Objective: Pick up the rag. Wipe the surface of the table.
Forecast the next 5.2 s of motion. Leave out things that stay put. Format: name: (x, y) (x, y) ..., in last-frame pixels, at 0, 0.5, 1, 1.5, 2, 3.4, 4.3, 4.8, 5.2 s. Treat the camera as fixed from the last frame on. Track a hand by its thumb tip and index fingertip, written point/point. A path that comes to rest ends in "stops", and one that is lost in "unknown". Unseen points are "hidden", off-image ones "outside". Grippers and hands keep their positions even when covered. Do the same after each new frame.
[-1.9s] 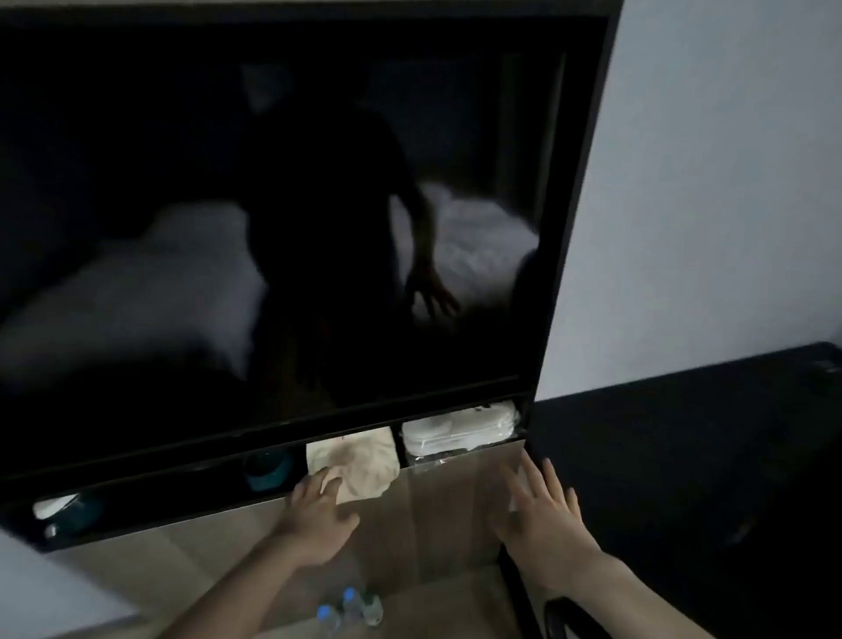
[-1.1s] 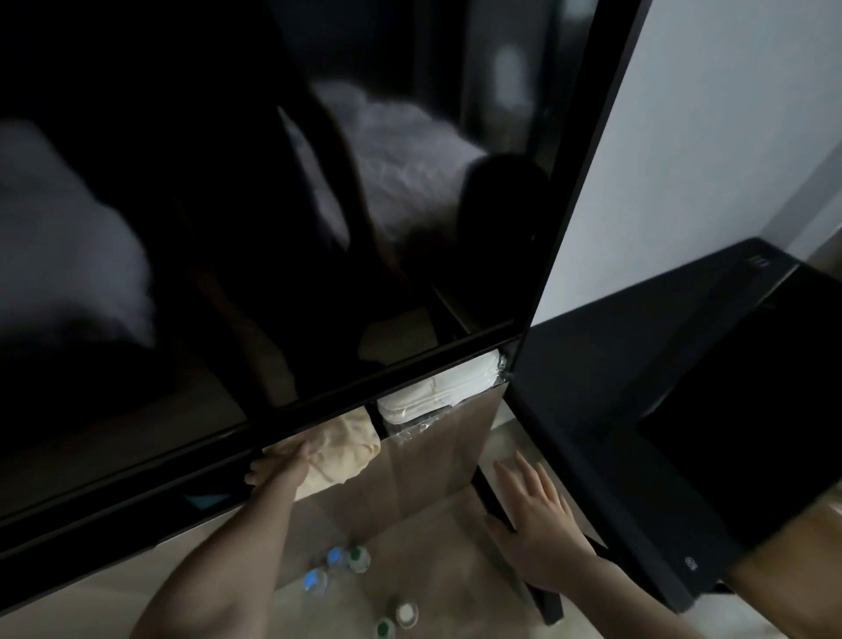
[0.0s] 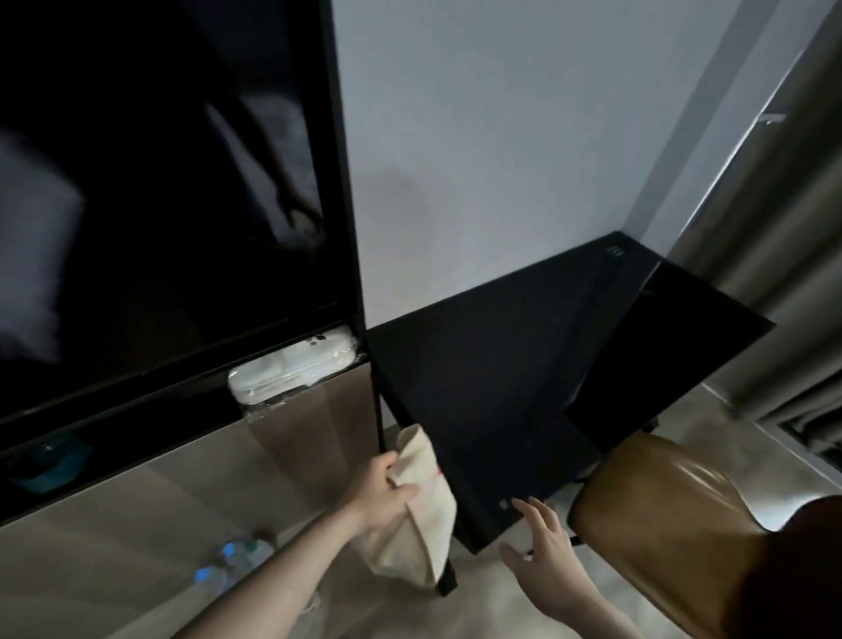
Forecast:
cream cloth rag with red print: (413, 510) (514, 478) (510, 464) (511, 469) (556, 446) (589, 427) (666, 365) (668, 368) (691, 351)
left hand: (412, 492)/(402, 482) (466, 478)/(456, 455) (439, 441)/(440, 421) (458, 432)/(461, 417) (470, 459)/(474, 421) (503, 434)/(498, 406) (579, 357)/(572, 341) (581, 360)/(579, 342) (599, 339)/(599, 323)
right hand: (494, 543)/(507, 497) (547, 530)/(559, 496) (481, 458)/(521, 429) (465, 462)/(516, 443) (523, 445)/(552, 424) (567, 420)/(595, 405) (633, 352)/(672, 350) (641, 357)/(675, 357) (667, 338)/(700, 340)

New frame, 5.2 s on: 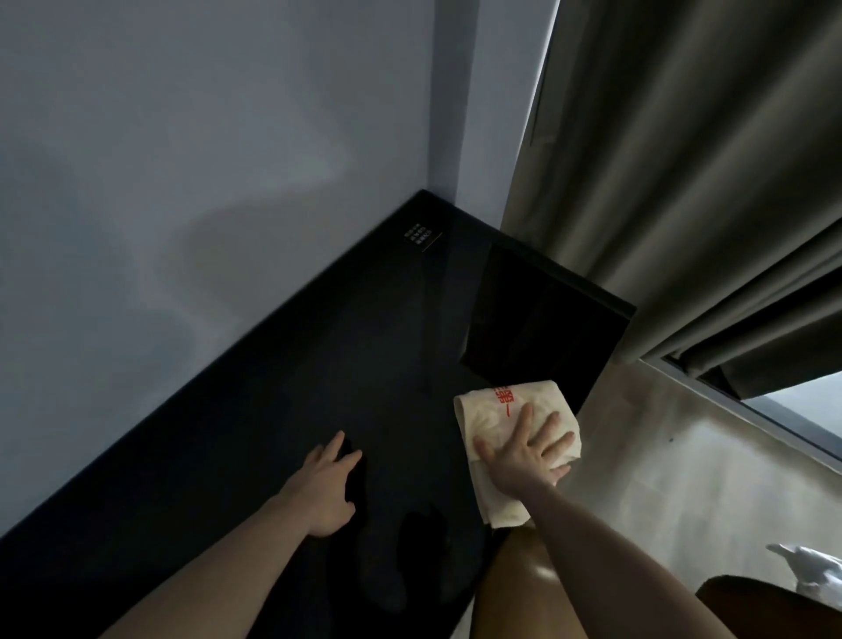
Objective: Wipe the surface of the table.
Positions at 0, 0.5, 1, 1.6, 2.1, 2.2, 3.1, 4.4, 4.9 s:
cream cloth rag with red print: (516, 445) (577, 337) (572, 342) (444, 545) (415, 576) (416, 563) outside outside outside
left hand: (351, 501)/(363, 441) (405, 428)/(418, 358) (403, 431)/(405, 374) outside/(266, 567) outside outside outside outside outside
right hand: (477, 430)/(531, 405) (542, 322)/(588, 309) (535, 333)/(577, 320) (393, 544)/(452, 500) (349, 583)/(416, 526) (351, 570)/(416, 515) outside outside outside

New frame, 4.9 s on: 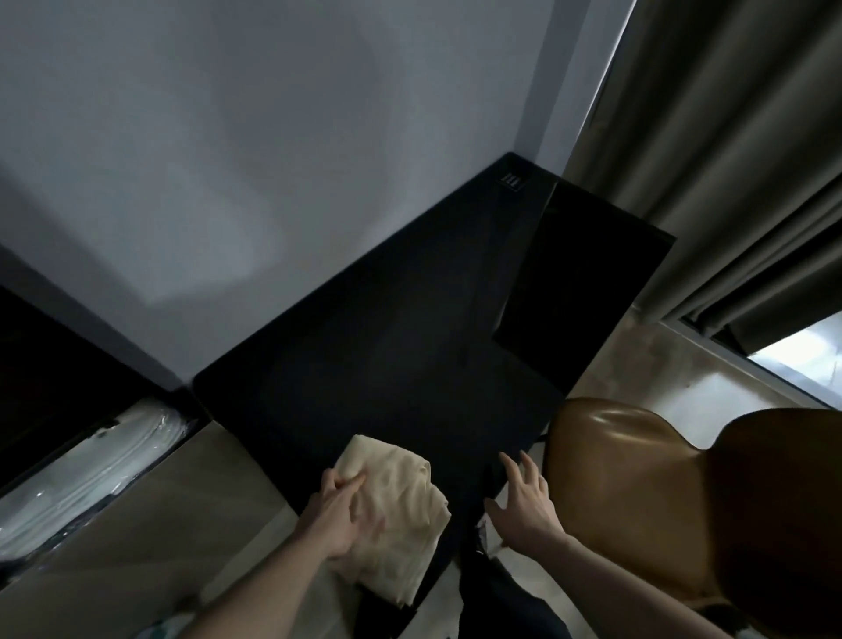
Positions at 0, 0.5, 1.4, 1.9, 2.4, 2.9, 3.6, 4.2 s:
cream cloth rag with red print: (387, 515) (459, 435) (475, 413) (547, 331) (580, 282) (594, 294) (614, 217) (608, 241)
left hand: (371, 513)/(362, 468) (428, 431)/(425, 402) (393, 442)/(393, 415) (471, 338)/(467, 320) (496, 294)/(493, 279) (498, 310)/(498, 289) (524, 255)/(522, 225) (513, 277)/(512, 256)
right hand: (484, 496)/(503, 450) (507, 427)/(514, 391) (437, 423)/(474, 390) (506, 337)/(537, 316) (540, 281)/(573, 267) (563, 295)/(592, 281) (585, 216)/(613, 206) (579, 244)/(603, 230)

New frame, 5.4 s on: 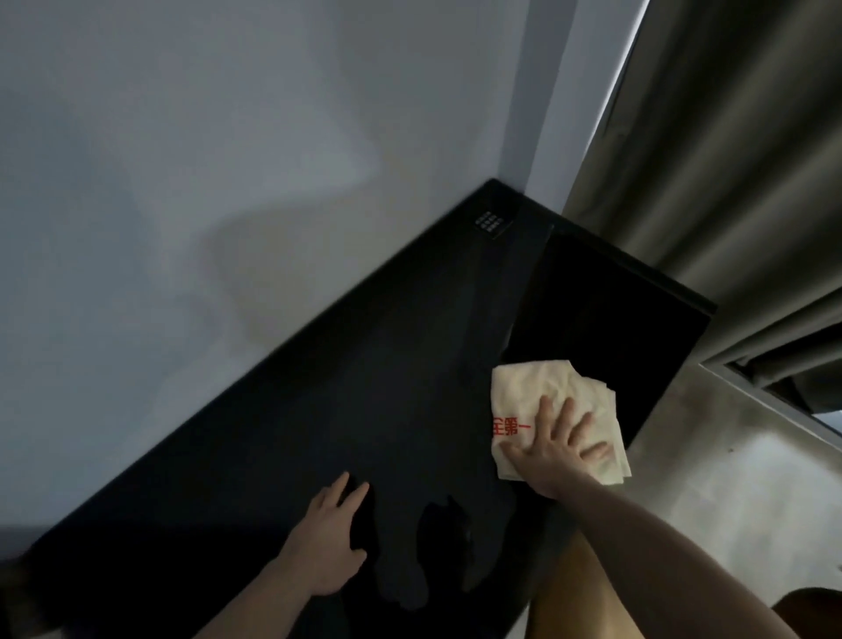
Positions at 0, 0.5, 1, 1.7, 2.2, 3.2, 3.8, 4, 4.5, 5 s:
cream cloth rag with red print: (556, 423) (396, 625) outside outside outside outside outside outside outside (409, 532)
left hand: (367, 544)/(367, 473) outside/(204, 636) outside outside outside outside outside outside outside outside/(251, 596)
right hand: (501, 437)/(551, 399) outside/(390, 585) outside outside outside outside outside outside outside/(268, 627) (392, 556)/(412, 487)

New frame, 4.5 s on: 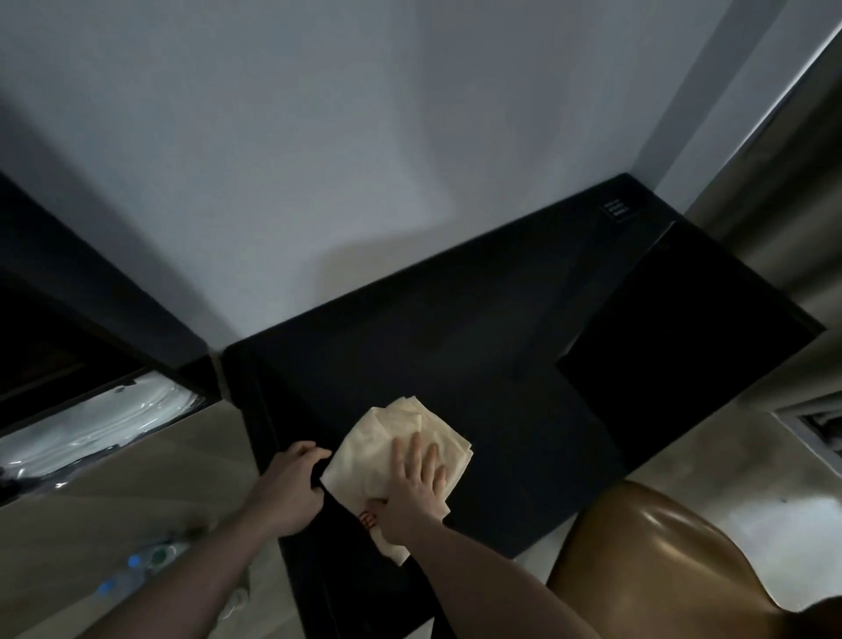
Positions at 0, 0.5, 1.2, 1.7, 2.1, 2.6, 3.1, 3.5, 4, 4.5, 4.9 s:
cream cloth rag with red print: (397, 472) (515, 412) (520, 417) (602, 351) (642, 330) (661, 333) (701, 264) (705, 249) (679, 305) (661, 321) (661, 287)
left hand: (315, 487)/(324, 449) (400, 441)/(403, 408) (398, 431)/(400, 394) (492, 341)/(490, 318) (533, 331)/(532, 310) (533, 341)/(533, 310) (566, 303)/(563, 257) (562, 303)/(561, 259) (545, 330)/(552, 293) (523, 369)/(538, 319) (521, 370)/(536, 318)
right hand: (374, 501)/(402, 439) (500, 423)/(523, 382) (477, 422)/(506, 382) (554, 321)/(605, 320) (596, 309)/(639, 302) (616, 315)/(658, 305) (660, 248)/(697, 243) (665, 233)/(703, 229) (638, 291)/(672, 284) (613, 312)/(656, 299) (612, 278)/(654, 268)

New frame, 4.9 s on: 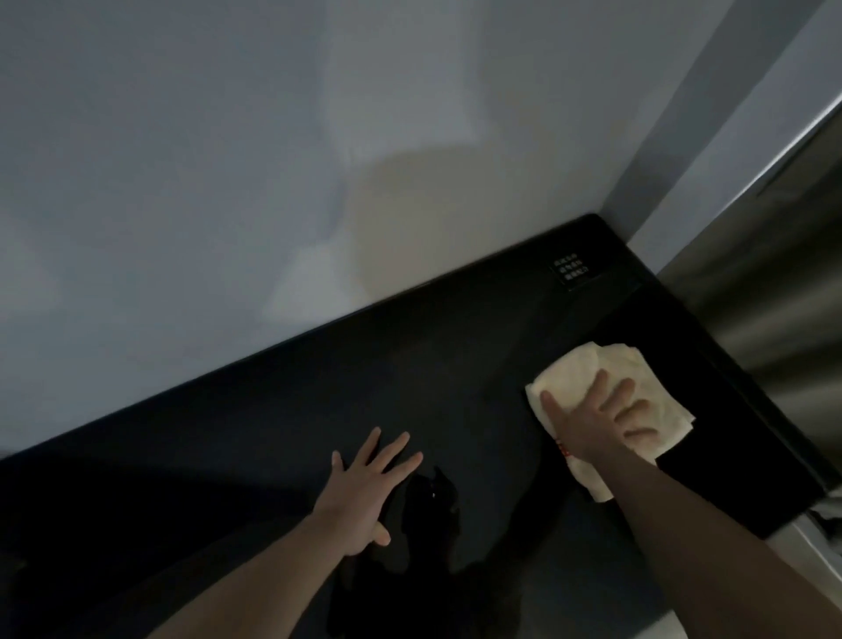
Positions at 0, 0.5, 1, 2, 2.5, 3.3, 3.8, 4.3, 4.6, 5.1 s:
cream cloth rag with red print: (606, 412) (500, 513) outside outside outside outside outside outside (22, 584) outside
left hand: (382, 536)/(418, 451) (259, 628)/(267, 533) outside outside outside outside outside outside/(33, 605) (72, 626)/(56, 542) outside/(36, 615)
right hand: (538, 392)/(603, 376) (419, 499)/(490, 472) outside/(362, 603) outside outside outside outside outside outside outside

